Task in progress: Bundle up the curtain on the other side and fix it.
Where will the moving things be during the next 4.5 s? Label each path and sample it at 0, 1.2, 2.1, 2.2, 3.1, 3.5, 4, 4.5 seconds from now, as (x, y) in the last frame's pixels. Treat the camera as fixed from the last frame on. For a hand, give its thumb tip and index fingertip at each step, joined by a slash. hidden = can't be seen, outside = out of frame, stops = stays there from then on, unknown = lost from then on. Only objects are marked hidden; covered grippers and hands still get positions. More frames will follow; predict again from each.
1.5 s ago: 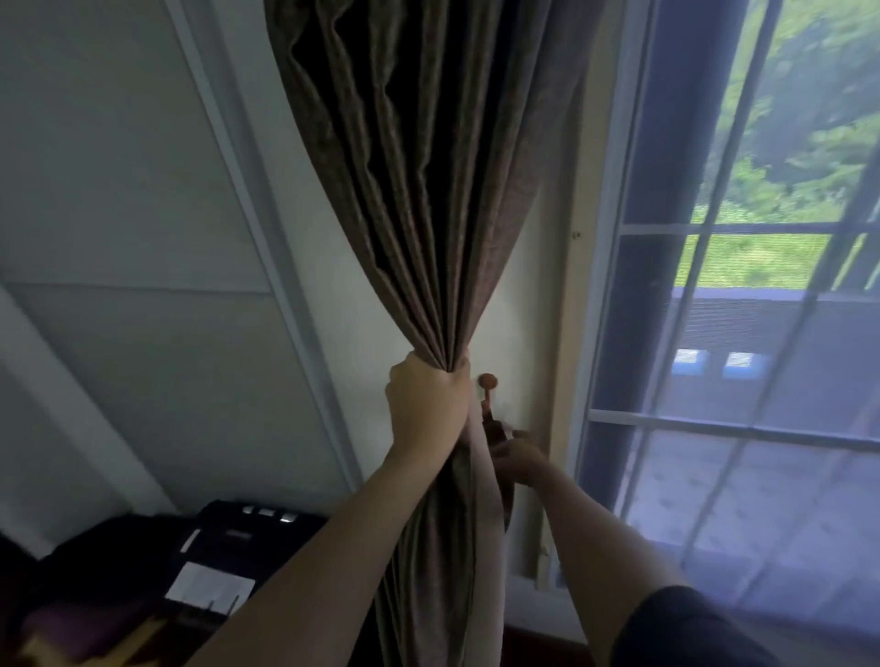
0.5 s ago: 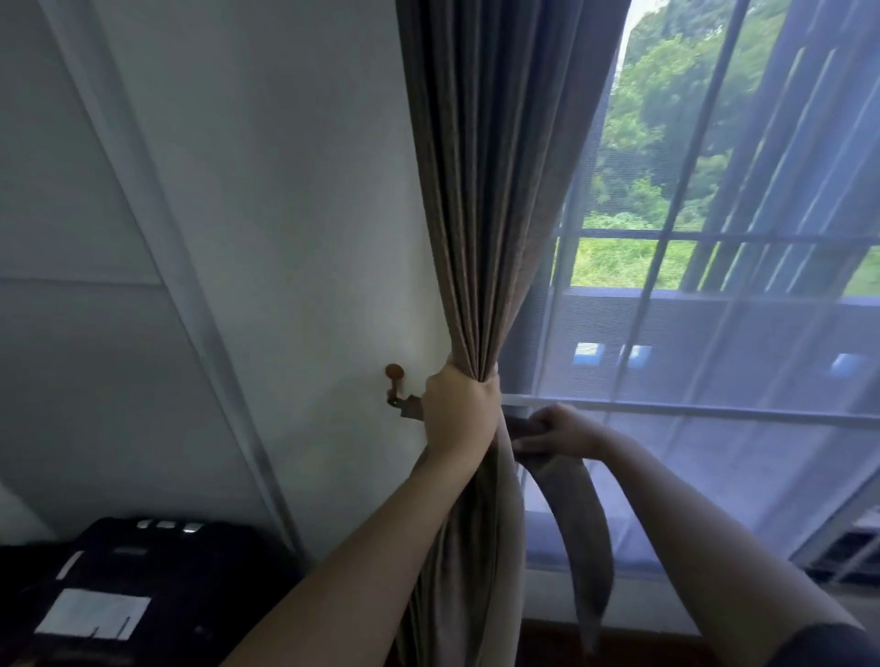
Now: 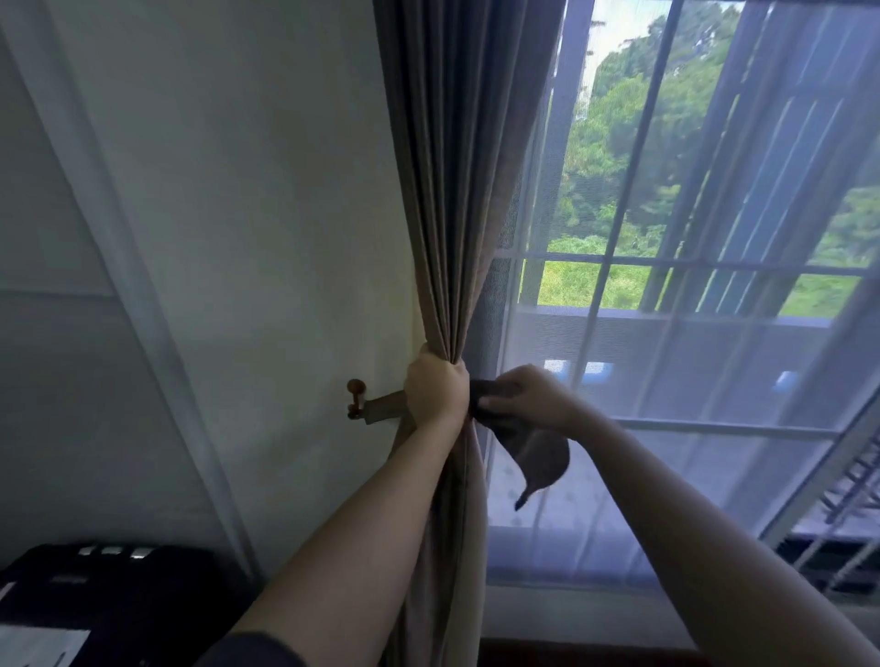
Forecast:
brown curtain: (447, 337) (465, 321) (468, 322) (471, 325) (444, 378) (438, 383) (455, 373) (453, 374)
brown fabric curtain tieback: (506, 419) (448, 414) (446, 404) (441, 405) (417, 426) (406, 422) (419, 437) (423, 435)
left hand: (455, 348)/(441, 355) (484, 349)/(467, 349) (488, 350)/(471, 349) (491, 351)/(472, 349) (423, 438)/(424, 429) (413, 446)/(419, 432) (391, 446)/(395, 432) (397, 428)/(399, 425)
right hand: (483, 409)/(497, 413) (414, 453)/(456, 398) (423, 401)/(466, 387) (427, 399)/(456, 396) (430, 440)/(453, 410) (419, 419)/(437, 411) (449, 412)/(455, 408) (444, 412)/(453, 409)

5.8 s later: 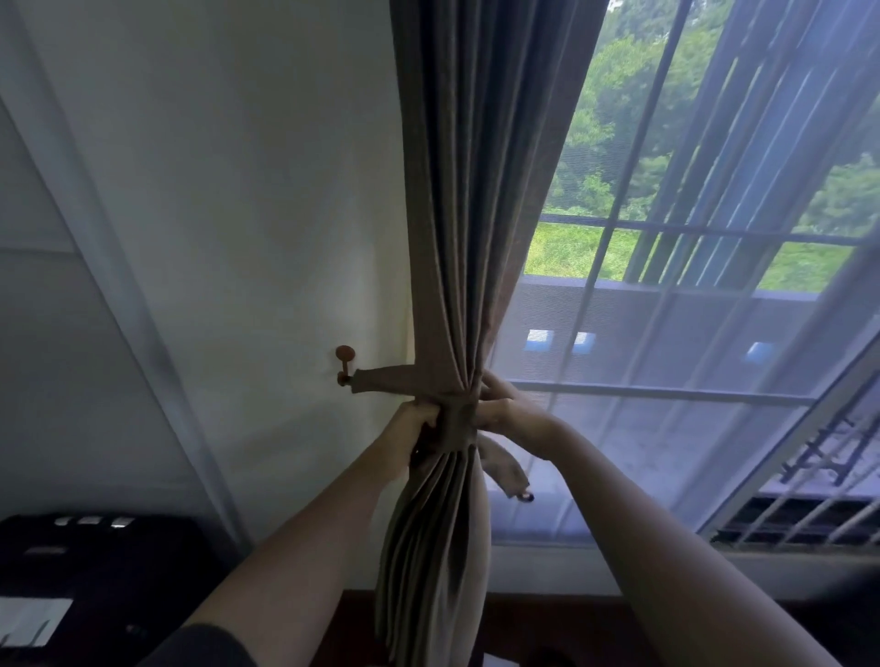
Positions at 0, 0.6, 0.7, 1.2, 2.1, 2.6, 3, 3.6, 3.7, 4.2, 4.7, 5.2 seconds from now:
brown curtain: (451, 355) (456, 354) (456, 354) (456, 352) (456, 339) (437, 342) (414, 338) (397, 332) (397, 332) (399, 329) (402, 326) (410, 334)
brown fabric curtain tieback: (455, 418) (464, 418) (467, 419) (462, 406) (449, 411) (410, 408) (386, 397) (376, 389) (376, 390) (377, 391) (378, 386) (398, 387)
left hand: (443, 424)/(454, 426) (448, 420)/(458, 416) (455, 425)/(464, 410) (471, 418)/(436, 412) (452, 412)/(441, 429) (360, 416)/(365, 415) (339, 382)/(345, 373) (341, 373)/(342, 370) (342, 375)/(344, 372) (348, 380)/(357, 384) (348, 380)/(354, 381) (365, 440)/(370, 415)
right hand: (470, 423)/(451, 385) (497, 409)/(493, 417) (500, 408)/(499, 419) (484, 407)/(487, 416) (433, 381)/(471, 362) (426, 380)/(444, 358) (393, 371)/(418, 358) (380, 357)/(408, 345) (380, 357)/(409, 344) (378, 353)/(406, 345) (380, 353)/(411, 342) (386, 438)/(421, 410)

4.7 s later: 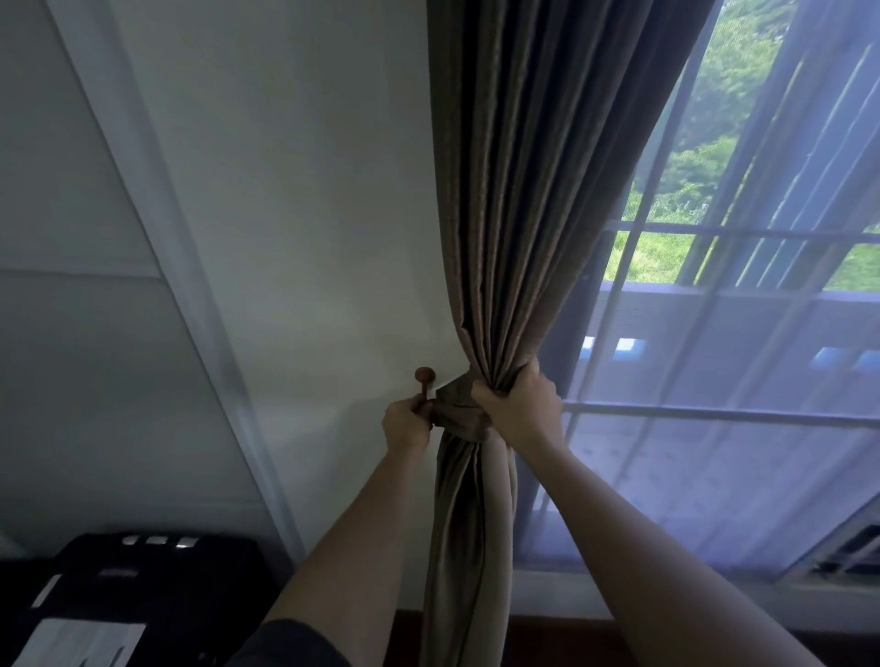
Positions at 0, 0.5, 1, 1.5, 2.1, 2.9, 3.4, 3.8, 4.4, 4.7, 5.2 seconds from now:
brown curtain: (499, 352) (495, 357) (494, 372) (506, 361) (505, 362) (498, 377) (503, 365) (500, 367) (483, 365) (489, 362) (504, 365)
brown fabric curtain tieback: (461, 413) (492, 412) stops
left hand: (427, 406)/(432, 406) (449, 472)/(448, 442) (482, 502)/(474, 503) (499, 493)/(481, 485) (495, 484)/(478, 479) (482, 495)/(474, 475) (488, 483)/(482, 490) (492, 467)/(475, 482) (492, 483)/(474, 486) (476, 489)/(465, 469) (467, 484)/(466, 482)
right hand: (478, 382)/(508, 369) (481, 473)/(515, 441) (516, 488)/(524, 485) (527, 468)/(531, 446) (533, 477)/(525, 472) (521, 478)/(533, 483) (532, 465)/(524, 452) (522, 442)/(520, 466) (499, 433)/(489, 431) (505, 469)/(507, 454) (522, 487)/(524, 475)

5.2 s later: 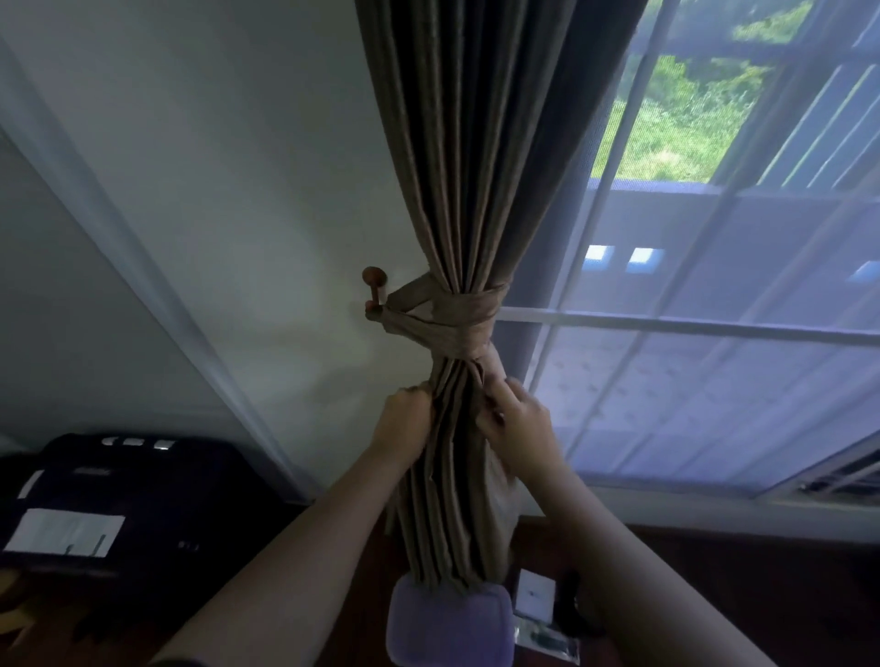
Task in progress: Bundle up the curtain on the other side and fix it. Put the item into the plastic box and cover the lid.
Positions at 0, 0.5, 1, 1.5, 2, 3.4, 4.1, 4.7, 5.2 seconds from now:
brown curtain: (467, 265) (467, 245) (460, 332) (443, 339) (462, 228) (457, 557) stops
clear purple plastic box: (451, 627) (451, 627) (451, 627) (451, 627) (451, 627) (451, 627) (451, 627) (456, 638) outside
clear purple plastic lid: (451, 623) (451, 623) (451, 623) (451, 623) (451, 623) (451, 623) (451, 623) (454, 633) outside
left hand: (425, 401)/(427, 399) (439, 432)/(425, 416) (392, 447)/(383, 455) (380, 450)/(370, 444) (433, 434)/(419, 397) (434, 472)/(409, 474) (440, 663)/(422, 649) (402, 636)/(381, 623) outside/(404, 654)
right hand: (483, 407)/(486, 395) (455, 430)/(478, 406) (485, 449)/(490, 447) (507, 456)/(509, 446) (465, 423)/(478, 395) (518, 480)/(530, 470) outside/(550, 636) (495, 645)/(514, 632) outside/(540, 654)

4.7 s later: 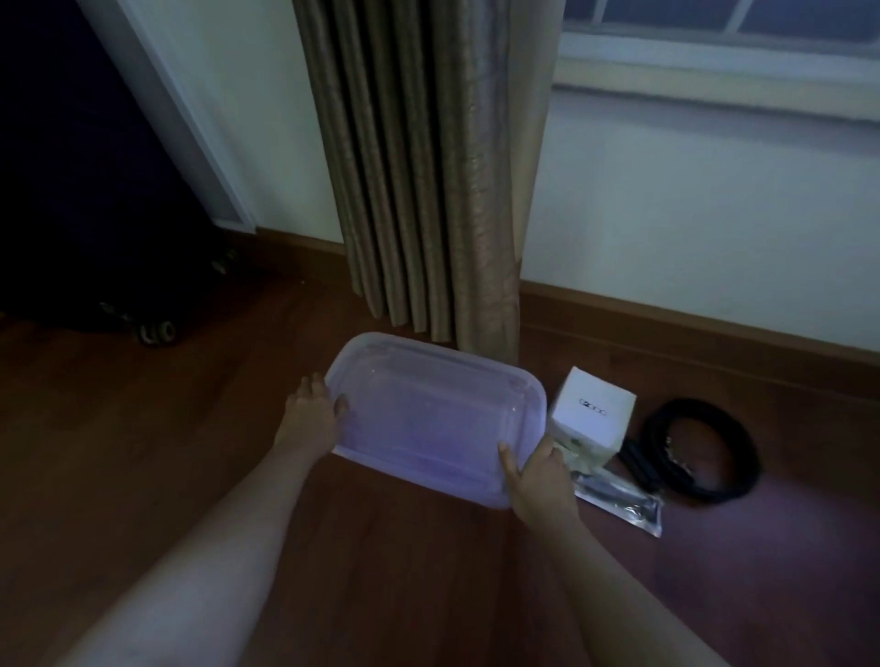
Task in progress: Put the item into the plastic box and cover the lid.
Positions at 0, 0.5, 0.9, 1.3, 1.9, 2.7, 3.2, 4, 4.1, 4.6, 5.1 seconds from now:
clear purple plastic box: (433, 421) (457, 472) (663, 627) (669, 647) (668, 642) (679, 643) stops
clear purple plastic lid: (433, 417) (456, 465) (654, 611) (654, 627) (648, 618) (671, 593) (457, 478) (425, 510) (432, 501) stops
left hand: (340, 396)/(313, 375) (361, 449)/(338, 423) (542, 595)/(504, 539) (560, 565)/(515, 532) (571, 531)/(537, 498) (564, 486)/(539, 486) (363, 515)/(339, 505) (351, 561)/(316, 582) (356, 562)/(308, 578) (565, 440)/(566, 396) (586, 435)/(580, 402)
right hand: (503, 443)/(542, 440) (571, 496)/(590, 473) outside/(827, 665) outside outside outside (477, 540)/(489, 471) (429, 579)/(437, 521) (437, 559)/(442, 500) (762, 630)/(787, 591) outside/(831, 612)

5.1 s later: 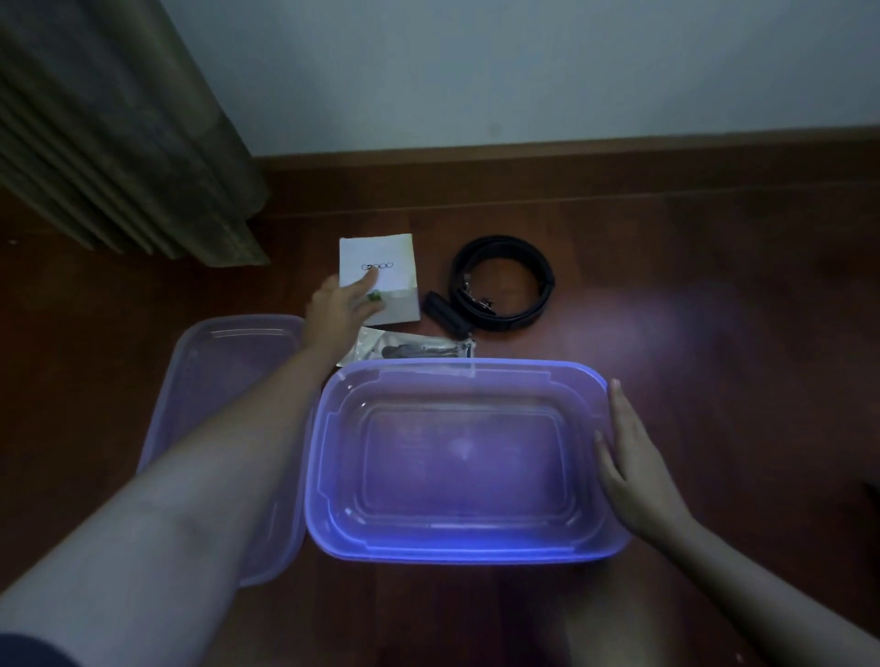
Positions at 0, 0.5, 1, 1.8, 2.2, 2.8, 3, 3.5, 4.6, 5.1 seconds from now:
small white cardboard box: (380, 276) (425, 433) (398, 432) (448, 429) stops
coiled black belt: (500, 282) (500, 282) (500, 282) (502, 280) (514, 261) (518, 445) (517, 448) stops
small black case: (447, 315) (447, 315) (447, 315) (447, 315) (447, 315) (447, 315) (447, 315) (447, 315) (475, 306) (539, 401)
left hand: (381, 302)/(370, 271) (401, 480)/(411, 424) (393, 479)/(389, 422) (489, 327)/(484, 297) (523, 309)/(504, 300) (474, 477)/(479, 479) (484, 469)/(492, 468) (476, 430)/(475, 411) (464, 310)/(470, 288) (538, 413)/(538, 400)
right hand: (596, 435)/(610, 379) (594, 431)/(606, 377) (591, 428)/(607, 376) (584, 424)/(606, 375) (595, 420)/(608, 380) (607, 414)/(603, 384) (608, 416)/(603, 383) (607, 428)/(603, 383) (575, 428)/(558, 391) (493, 518)/(498, 476)

